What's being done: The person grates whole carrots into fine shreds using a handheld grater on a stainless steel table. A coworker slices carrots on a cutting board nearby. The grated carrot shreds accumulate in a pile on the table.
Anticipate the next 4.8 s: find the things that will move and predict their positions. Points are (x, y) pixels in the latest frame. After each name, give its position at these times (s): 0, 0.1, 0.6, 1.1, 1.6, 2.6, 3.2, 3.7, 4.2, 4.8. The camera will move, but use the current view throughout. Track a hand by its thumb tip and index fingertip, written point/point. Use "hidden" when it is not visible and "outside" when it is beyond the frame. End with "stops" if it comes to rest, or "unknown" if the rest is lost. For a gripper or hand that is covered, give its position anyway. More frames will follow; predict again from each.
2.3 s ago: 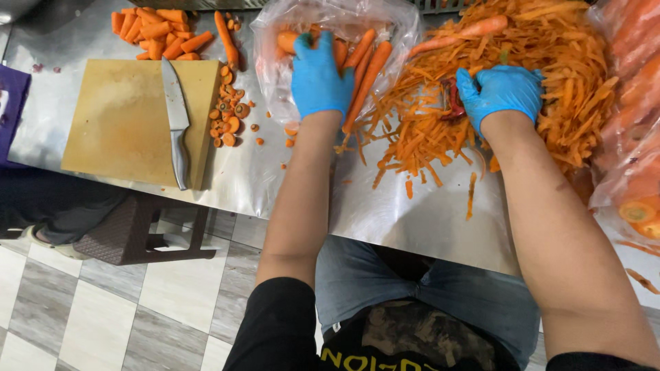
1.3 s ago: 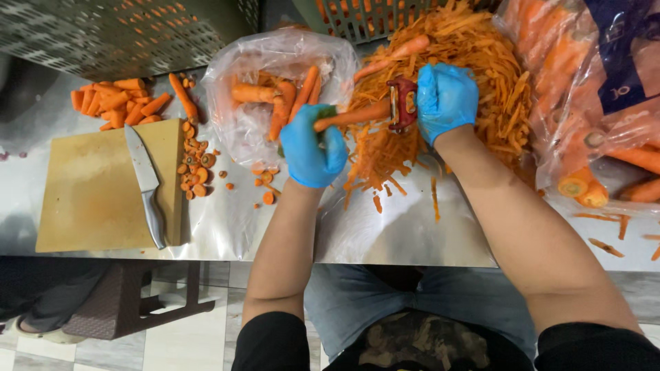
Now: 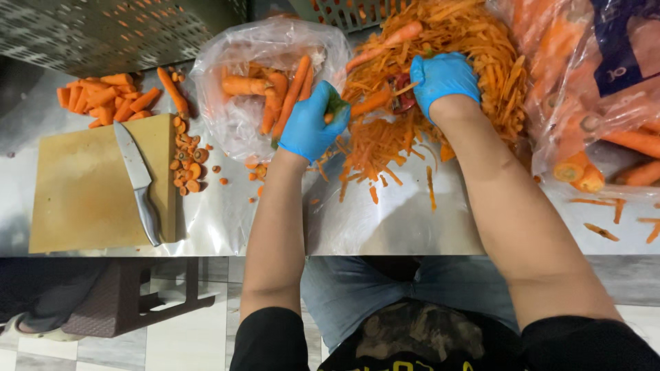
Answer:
red handheld peeler: (403, 93) (406, 95) (407, 95) (389, 95) (373, 125) (400, 103) (392, 96) (398, 92) (399, 91) (404, 88)
slender whole carrot: (363, 106) (357, 109) (360, 108) (356, 112) (346, 145) (349, 116) (353, 113) (358, 105) (361, 111) (363, 103)
green scouring pad: (335, 104) (326, 105) (336, 109) (339, 118) (349, 136) (325, 114) (326, 110) (332, 104) (336, 128) (337, 125)
left hand: (346, 110)/(332, 106) (341, 111)/(326, 107) (350, 124)/(338, 113) (353, 135)/(344, 123) (352, 150)/(348, 137) (336, 131)/(326, 123) (337, 124)/(329, 118) (343, 114)/(334, 102) (341, 131)/(329, 135) (341, 126)/(332, 129)
right hand: (414, 60)/(427, 72) (417, 59)/(432, 74) (402, 77)/(415, 85) (400, 66)/(414, 84) (387, 88)/(401, 97) (399, 78)/(415, 93) (404, 69)/(419, 85) (410, 63)/(422, 82) (415, 60)/(429, 77) (416, 52)/(428, 70)

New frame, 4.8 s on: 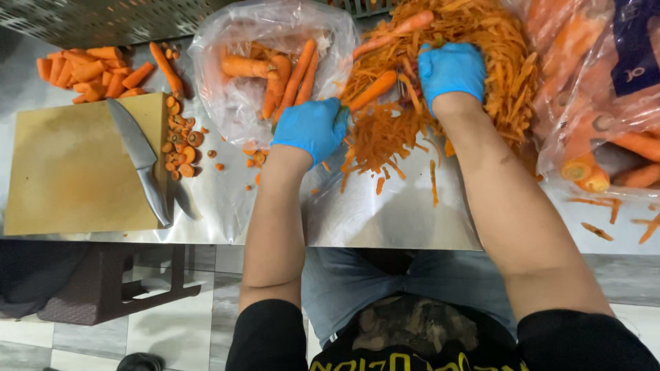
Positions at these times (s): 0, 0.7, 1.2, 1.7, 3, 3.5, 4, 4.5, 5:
red handheld peeler: (409, 80) (380, 103) (405, 79) (407, 68) (402, 92) (411, 78) (403, 91) (410, 86) (398, 84)
slender whole carrot: (369, 93) (353, 114) (369, 99) (368, 88) (364, 99) (362, 106) (363, 102) (370, 108) (366, 102)
green scouring pad: (341, 113) (336, 122) (336, 117) (334, 105) (336, 117) (324, 121) (340, 125) (334, 124) (332, 120)
left hand: (346, 115)/(335, 118) (342, 126)/(333, 121) (347, 126)/(341, 114) (337, 106)/(337, 99) (341, 121)/(334, 121) (331, 123)/(329, 113) (347, 128)/(340, 123) (347, 125)/(337, 133) (344, 119)/(334, 130)
right hand: (424, 44)/(434, 63) (402, 69)/(416, 84) (422, 44)/(431, 66) (419, 36)/(425, 62) (399, 69)/(414, 84) (430, 42)/(444, 69) (404, 72)/(419, 85) (412, 55)/(428, 75) (409, 58)/(422, 77)

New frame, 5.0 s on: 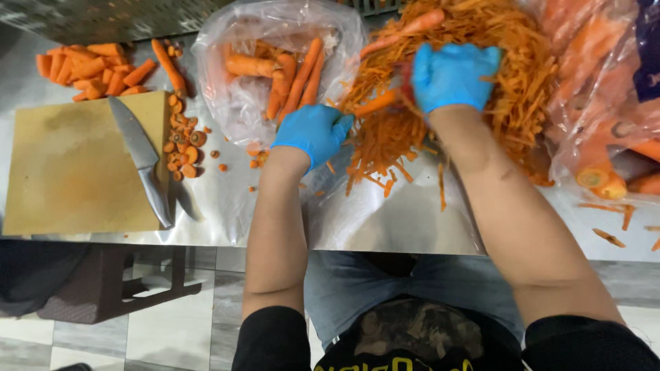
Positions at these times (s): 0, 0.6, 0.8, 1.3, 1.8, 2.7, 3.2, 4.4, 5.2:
red handheld peeler: (406, 85) (404, 95) (405, 91) (409, 79) (407, 97) (403, 92) (387, 115) (404, 76) (392, 106)
slender whole carrot: (374, 103) (366, 99) (361, 97) (369, 62) (375, 110) (372, 105) (368, 122) (371, 103) (366, 123)
green scouring pad: (339, 121) (335, 127) (325, 105) hidden hidden hidden hidden (346, 109) (346, 120)
left hand: (351, 120)/(340, 130) (342, 119)/(332, 133) (339, 113)/(333, 99) (358, 97)/(352, 78) (353, 138)/(351, 124) (357, 124)/(349, 115) (375, 130)/(363, 121) (366, 110)/(364, 98) (364, 130)/(352, 105)
right hand: (418, 57)/(430, 77) (411, 69)/(422, 82) (421, 56)/(436, 75) (424, 45)/(428, 68) (410, 71)/(426, 83) (415, 63)/(428, 81) (392, 94)/(414, 106) (422, 35)/(426, 61) (403, 66)/(420, 82)

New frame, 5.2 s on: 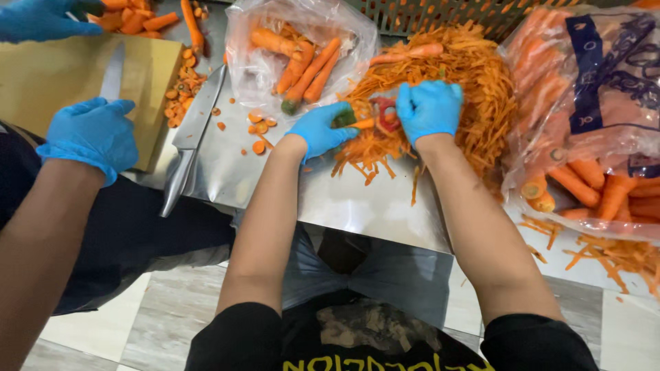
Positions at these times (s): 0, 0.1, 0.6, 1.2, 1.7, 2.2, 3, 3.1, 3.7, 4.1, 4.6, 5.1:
red handheld peeler: (386, 115) (389, 110) (409, 98) (399, 97) (382, 108) (375, 114) (388, 115) (387, 114) (383, 119) (404, 102) (407, 113) (405, 112)
slender whole carrot: (361, 125) (364, 122) (368, 112) (361, 92) (289, 83) (211, 72) stops
thick whole carrot: (295, 66) (295, 66) (295, 66) (295, 66) (295, 66) (297, 64) (363, 88) (367, 88) (360, 98) (368, 100) stops
green scouring pad: (343, 118) (342, 118) (338, 142) (334, 109) (212, 30) (273, 54) (360, 89) (363, 89) (358, 88) (361, 84) (355, 82) (366, 88)
left hand: (358, 130)/(352, 108) (355, 131)/(350, 115) (351, 123)/(351, 125) (338, 106)/(334, 98) (235, 34)/(219, 23) (283, 83)/(278, 74) (368, 97)/(365, 86) (370, 96)/(367, 84) (363, 92)/(353, 83) (364, 95)/(361, 83) (362, 93)/(358, 84) (365, 105)/(368, 88)
right hand: (403, 83)/(413, 101) (406, 79)/(417, 96) (426, 71)/(432, 94) (417, 68)/(428, 90) (393, 84)/(405, 101) (391, 89)/(401, 108) (407, 88)/(413, 108) (404, 89)/(410, 110) (395, 107)/(406, 120) (426, 84)/(429, 110) (431, 90)/(438, 113) (423, 90)/(431, 111)

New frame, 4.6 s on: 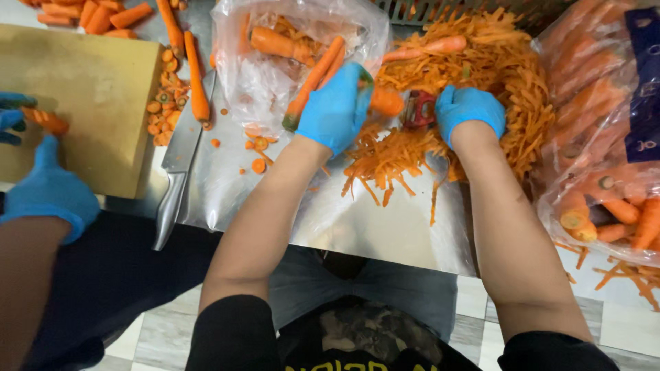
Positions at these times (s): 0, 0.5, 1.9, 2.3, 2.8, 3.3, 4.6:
red handheld peeler: (419, 109) (416, 108) (416, 107) (406, 111) (409, 111) (413, 109) (403, 117)
green scouring pad: (364, 81) (376, 89) (369, 84) (379, 95) (387, 105) (385, 101) (367, 99)
left hand: (372, 94)/(367, 83) (376, 108)/(379, 91) (377, 86)/(366, 77) (388, 94)/(362, 106) (393, 102)/(376, 112) (392, 100)/(374, 109) (376, 98)/(358, 103)
right hand: (447, 85)/(454, 108) (438, 84)/(446, 106) (439, 83)/(444, 104) (429, 86)/(436, 107) (433, 84)/(437, 104) (441, 90)/(444, 111) (425, 89)/(431, 110)

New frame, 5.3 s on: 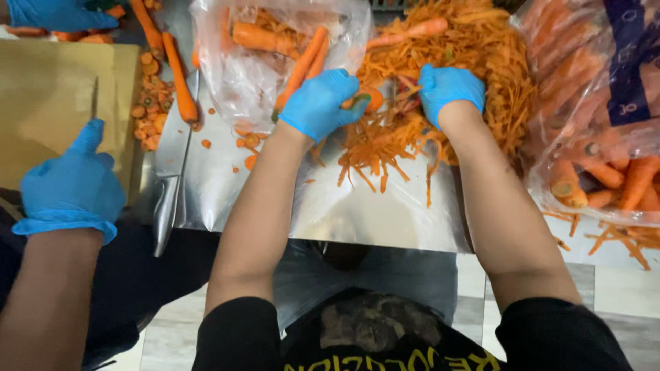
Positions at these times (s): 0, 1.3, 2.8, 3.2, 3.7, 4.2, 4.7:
red handheld peeler: (408, 95) (408, 101) (409, 90) (395, 97) (404, 96) (404, 88) (414, 82)
thick whole carrot: (365, 100) (380, 117) (376, 93) (372, 83) (376, 106) stops
green scouring pad: (358, 101) (373, 124) (364, 99) (361, 63) (366, 88) (370, 112) (356, 98)
left hand: (367, 106)/(349, 102) (373, 136)/(372, 122) (355, 103)/(361, 93) (380, 105)/(367, 53) (374, 125)/(365, 102) (373, 112)/(359, 92) (364, 94)/(359, 100)
right hand: (413, 73)/(421, 91) (426, 73)/(437, 81) (434, 56)/(444, 78) (413, 72)/(427, 91) (426, 65)/(438, 85) (432, 65)/(437, 78) (427, 60)/(434, 77)

